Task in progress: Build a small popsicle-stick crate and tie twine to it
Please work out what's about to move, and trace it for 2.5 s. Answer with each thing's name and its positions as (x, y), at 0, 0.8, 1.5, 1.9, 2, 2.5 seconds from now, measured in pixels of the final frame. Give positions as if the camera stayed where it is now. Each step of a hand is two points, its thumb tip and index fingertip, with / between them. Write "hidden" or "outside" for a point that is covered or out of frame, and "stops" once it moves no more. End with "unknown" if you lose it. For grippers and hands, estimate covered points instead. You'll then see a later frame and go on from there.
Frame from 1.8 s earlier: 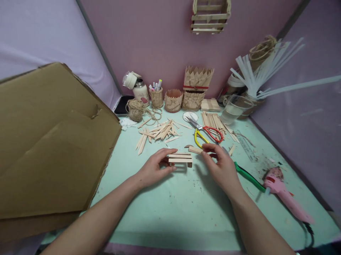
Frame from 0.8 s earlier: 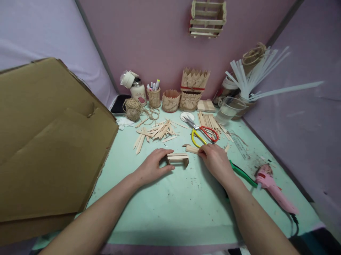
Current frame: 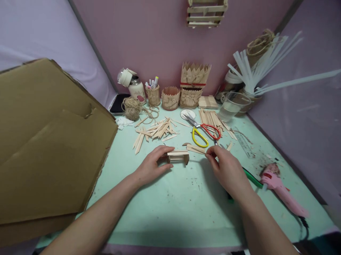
small popsicle-stick crate: (178, 157) (179, 161) (178, 161) (178, 168) stops
cut popsicle stick: (197, 151) (193, 174) (193, 172) (196, 175) (197, 175) (192, 194)
left hand: (172, 165)/(175, 150) (173, 166)/(176, 153) (168, 167)/(178, 160) (174, 181)/(178, 163) (178, 178)/(178, 168) (200, 197)/(194, 193)
right hand: (208, 154)/(207, 158) (203, 176)/(204, 180) (203, 175)/(203, 179) (206, 177)/(206, 180) (207, 180)/(206, 183) (205, 202)/(204, 208)

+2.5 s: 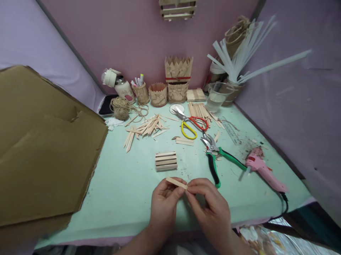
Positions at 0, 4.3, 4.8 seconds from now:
pink hot glue gun: (264, 171) hidden (230, 199)
left hand: (184, 185)/(180, 182) (175, 185)/(175, 181) (178, 188)/(177, 184)

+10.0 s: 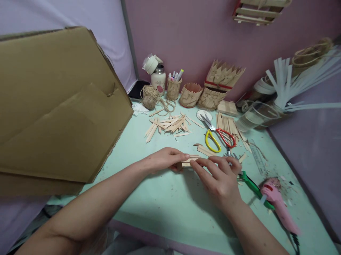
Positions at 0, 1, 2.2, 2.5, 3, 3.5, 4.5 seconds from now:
small popsicle-stick crate: (189, 162) (195, 156) (196, 162) (196, 162) (195, 162) (194, 155) (192, 164)
cut popsicle stick: (188, 164) (194, 161) (194, 165) (194, 165) (193, 165) (194, 160) hidden
left hand: (193, 156)/(188, 166) (193, 152)/(195, 155) (196, 157)/(195, 161) (196, 158)/(195, 161) (195, 156)/(195, 160) (193, 153)/(191, 148) (183, 145)/(194, 166)
right hand: (199, 166)/(192, 163) (210, 165)/(209, 163) (201, 168)/(197, 167) (202, 168)/(197, 168) (201, 169)/(201, 165) (211, 161)/(206, 158) (198, 181)/(204, 150)

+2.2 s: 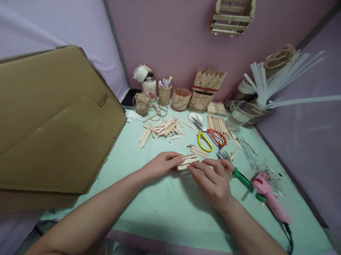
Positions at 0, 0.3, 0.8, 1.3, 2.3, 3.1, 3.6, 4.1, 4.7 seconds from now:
left hand: (187, 158)/(189, 162) (187, 159)/(188, 162) (186, 157)/(189, 161) (185, 154)/(184, 150) (176, 147)/(188, 167) (174, 146)/(188, 169) (184, 170)/(183, 150) stops
right hand: (193, 168)/(189, 168) (194, 168)/(189, 168) (193, 169)/(192, 165) (202, 160)/(198, 158) (191, 181)/(194, 150) (194, 176)/(194, 156) (199, 169)/(199, 152) (200, 171)/(199, 154) (200, 173)/(199, 155)

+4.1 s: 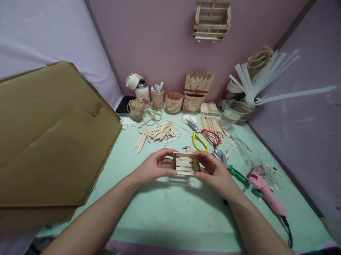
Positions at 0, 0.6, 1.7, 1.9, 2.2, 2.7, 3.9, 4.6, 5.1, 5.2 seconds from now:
small popsicle-stick crate: (186, 164) (186, 165) (184, 165) (182, 166) (180, 166) (175, 155) (186, 161) (186, 180) (180, 170) (180, 170)
left hand: (178, 174)/(178, 154) (178, 175)/(178, 155) (178, 166)/(179, 156) (175, 161)/(179, 158) (177, 161)/(180, 159) (168, 149)/(174, 150) (176, 157)/(183, 153) (180, 172)/(183, 157) (178, 168)/(179, 160) (176, 168)/(178, 159)
right hand: (194, 172)/(193, 156) (194, 174)/(193, 157) (194, 171)/(186, 157) (193, 167)/(186, 159) (193, 165)/(187, 155) (205, 156)/(203, 158) (183, 172)/(195, 145) (200, 195)/(184, 156) (204, 155)/(201, 154) (203, 155)/(200, 157)

